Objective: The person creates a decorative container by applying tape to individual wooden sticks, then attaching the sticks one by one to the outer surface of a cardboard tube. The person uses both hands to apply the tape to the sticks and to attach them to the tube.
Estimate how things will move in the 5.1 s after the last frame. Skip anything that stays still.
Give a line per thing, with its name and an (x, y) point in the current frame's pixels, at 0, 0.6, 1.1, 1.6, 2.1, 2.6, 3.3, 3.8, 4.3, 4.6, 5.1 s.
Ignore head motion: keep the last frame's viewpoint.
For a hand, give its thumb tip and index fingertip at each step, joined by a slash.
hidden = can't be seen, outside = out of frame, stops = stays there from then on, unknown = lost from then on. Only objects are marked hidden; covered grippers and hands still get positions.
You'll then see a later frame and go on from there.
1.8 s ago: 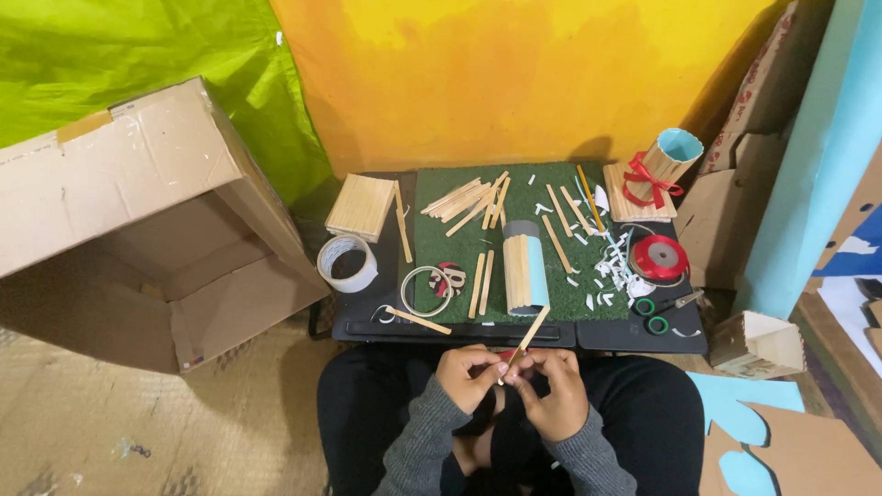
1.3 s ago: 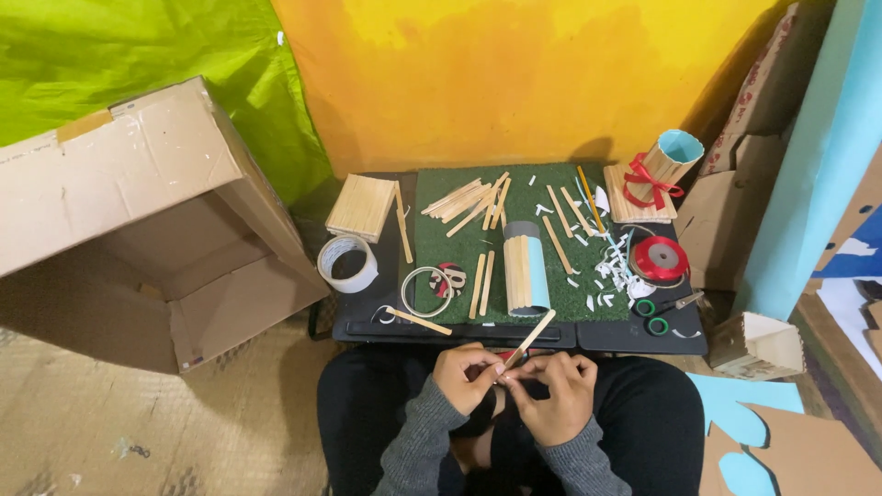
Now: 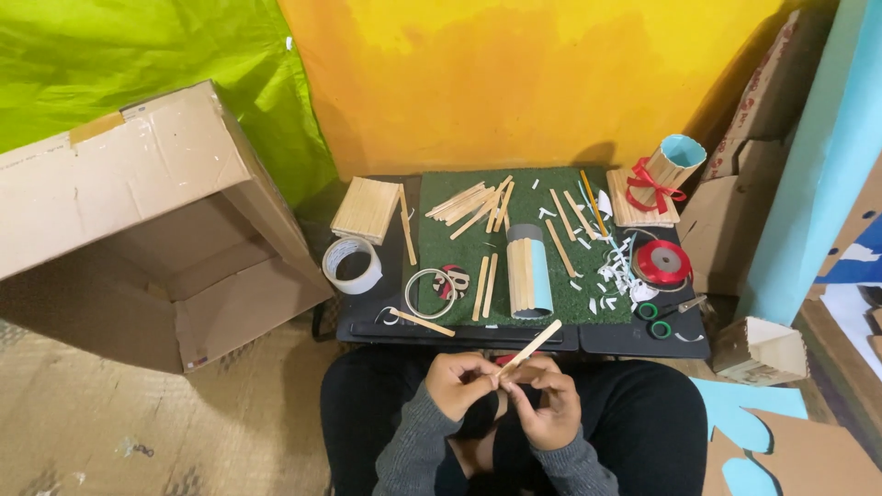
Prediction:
wooden craft stick with tape: (525, 351) (512, 354) (516, 373) (510, 371) (515, 372) (519, 370) (524, 371) (520, 369) (524, 374) (526, 375) (526, 381)
left hand: (494, 382)/(501, 379) (477, 377)/(487, 369) (490, 377)/(504, 372) (504, 379)/(508, 372) (509, 379)/(514, 372) (510, 381)/(516, 372) (514, 381)/(522, 367) (510, 380)/(517, 371) (513, 386)/(521, 375) (513, 387)/(523, 373) (511, 393)/(521, 385)
right hand: (508, 391)/(539, 381) (569, 357)/(607, 325) (546, 366)/(599, 315) (544, 371)/(572, 326) (534, 370)/(554, 339) (541, 365)/(555, 344) (538, 367)/(541, 357) (540, 377)/(540, 371) (541, 377)/(540, 369) (540, 378)/(541, 368) (550, 376)/(558, 363)

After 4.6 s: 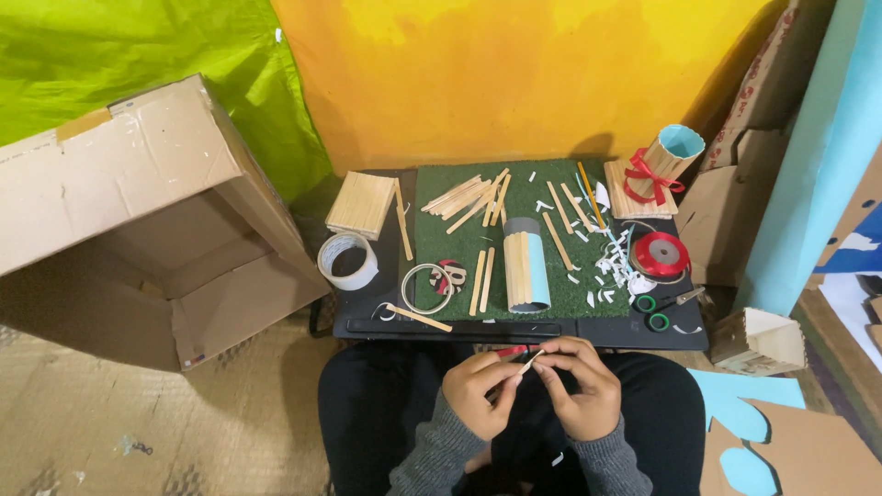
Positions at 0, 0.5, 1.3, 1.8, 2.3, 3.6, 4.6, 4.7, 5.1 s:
right hand: (538, 372)/(539, 362) (549, 369)/(556, 357) (532, 371)/(534, 362) (533, 365)/(541, 372) (536, 366)/(543, 348) (545, 364)/(548, 361) (540, 371)/(544, 360) (540, 371)/(544, 362) (540, 367)/(550, 377)

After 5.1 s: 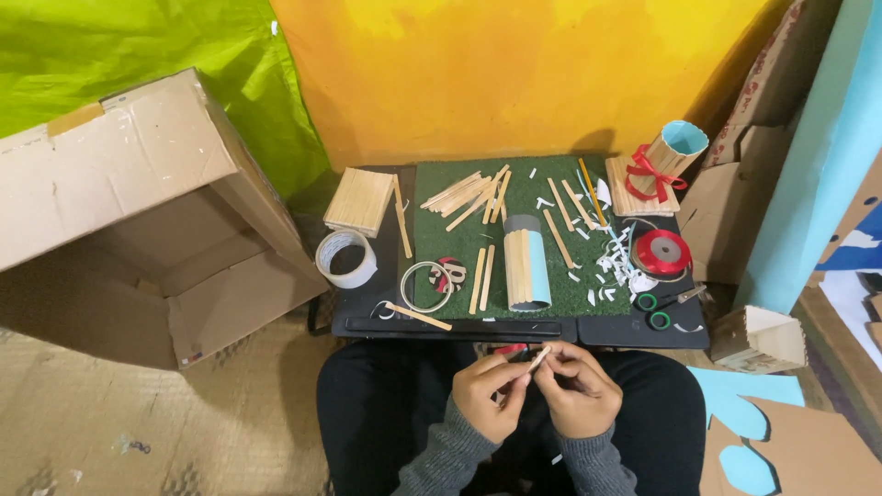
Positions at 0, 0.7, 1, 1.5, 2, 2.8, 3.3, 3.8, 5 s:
wooden craft stick with tape: (532, 366) (533, 367) (532, 366) (531, 364) (530, 364) (511, 371) (486, 335) (478, 326) (467, 256)
left hand: (522, 381)/(527, 371) (522, 380)/(529, 368) (521, 382)/(530, 369) (521, 377)/(529, 364) (519, 378)/(527, 365) (513, 365)/(517, 353) (477, 332)/(467, 333) (467, 321)/(461, 324) (489, 258)/(486, 252)
right hand: (541, 366)/(551, 377) (545, 371)/(554, 350) (543, 371)/(549, 356) (544, 367)/(547, 358) (539, 370)/(539, 361) (575, 328)/(575, 325) (610, 292)/(609, 289) (612, 287)/(609, 274) (513, 255)/(512, 247)

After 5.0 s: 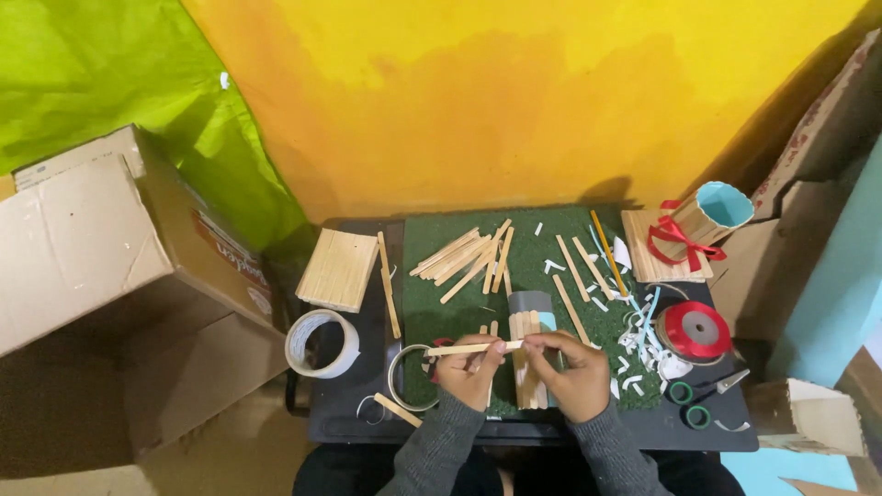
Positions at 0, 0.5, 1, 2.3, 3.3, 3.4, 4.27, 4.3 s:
wooden craft stick with tape: (474, 349) (478, 362) (479, 368) (482, 366) (528, 374) (531, 381) (553, 366) (553, 366)
left hand: (500, 349)/(497, 342) (511, 360)/(505, 358) (510, 364)/(503, 361) (509, 363)/(503, 360) (531, 381)/(531, 393) (534, 386)/(536, 402) (532, 375)/(530, 333) (533, 376)/(533, 335)
right hand: (530, 351)/(529, 342) (528, 362)/(528, 351) (528, 369)/(526, 356) (540, 363)/(538, 350) (621, 328)/(622, 320) (608, 324)/(606, 318) (556, 357)/(558, 355) (554, 358)/(556, 355)

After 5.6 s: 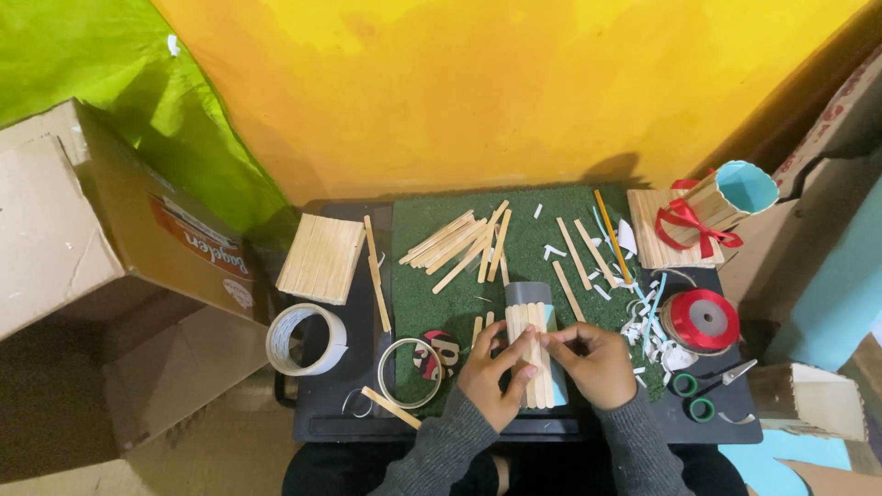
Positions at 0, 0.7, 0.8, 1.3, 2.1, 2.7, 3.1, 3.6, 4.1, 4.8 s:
thin white tape roll: (409, 373) (409, 373) (409, 373) (409, 373) (409, 373) (415, 368) (427, 332) (463, 371) (489, 372) (472, 362)
left hand: (528, 372)/(532, 330) (520, 372)/(521, 329) (524, 367)/(521, 335) (521, 369)/(518, 345) (530, 372)/(521, 319) (423, 402)/(418, 393) (421, 360)/(418, 350) (458, 369)/(456, 367) (500, 433)/(505, 374) (445, 357)/(463, 345)
right hand: (548, 343)/(551, 348) (535, 340)/(559, 330) (534, 342)/(553, 322) (531, 326)/(549, 318) (537, 316)/(550, 321) (550, 338)/(557, 330) (538, 360)/(544, 356) (483, 417)/(486, 388) (524, 372)/(526, 349) (493, 409)/(482, 359)

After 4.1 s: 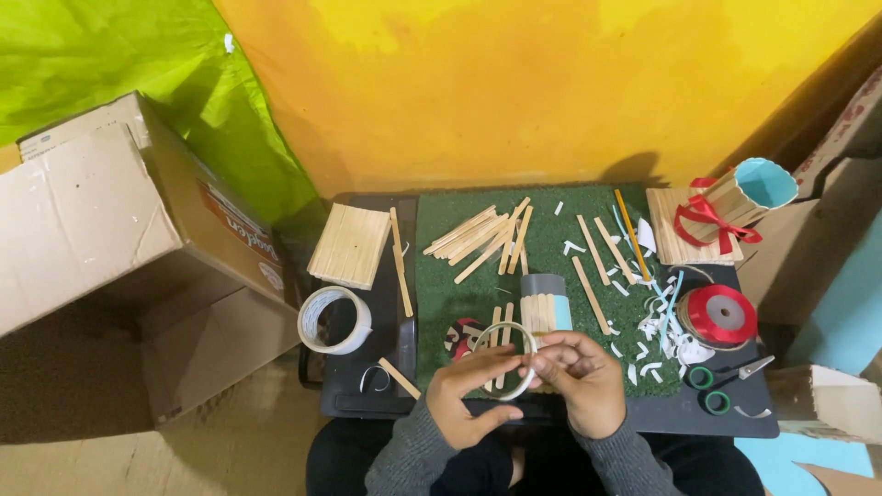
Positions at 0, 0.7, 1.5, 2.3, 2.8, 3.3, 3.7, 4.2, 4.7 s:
thin white tape roll: (504, 361) (487, 353) (532, 369) (509, 354) (508, 354) (508, 354) (509, 354) (494, 362) (488, 365)
left hand: (515, 417)/(521, 361) (462, 346)/(479, 337) (528, 413)/(531, 400) (505, 395)/(520, 389) (499, 395)/(517, 387) (499, 397)/(515, 391) (499, 394)/(516, 388) (508, 392)/(509, 388) (506, 391)/(511, 393)
right hand: (539, 363)/(541, 341) (507, 396)/(498, 349) (558, 348)/(553, 329) (533, 386)/(539, 366) (530, 386)/(536, 380) (530, 388)/(539, 382) (531, 383)/(541, 379) (524, 388)/(524, 384) (528, 395)/(523, 395)

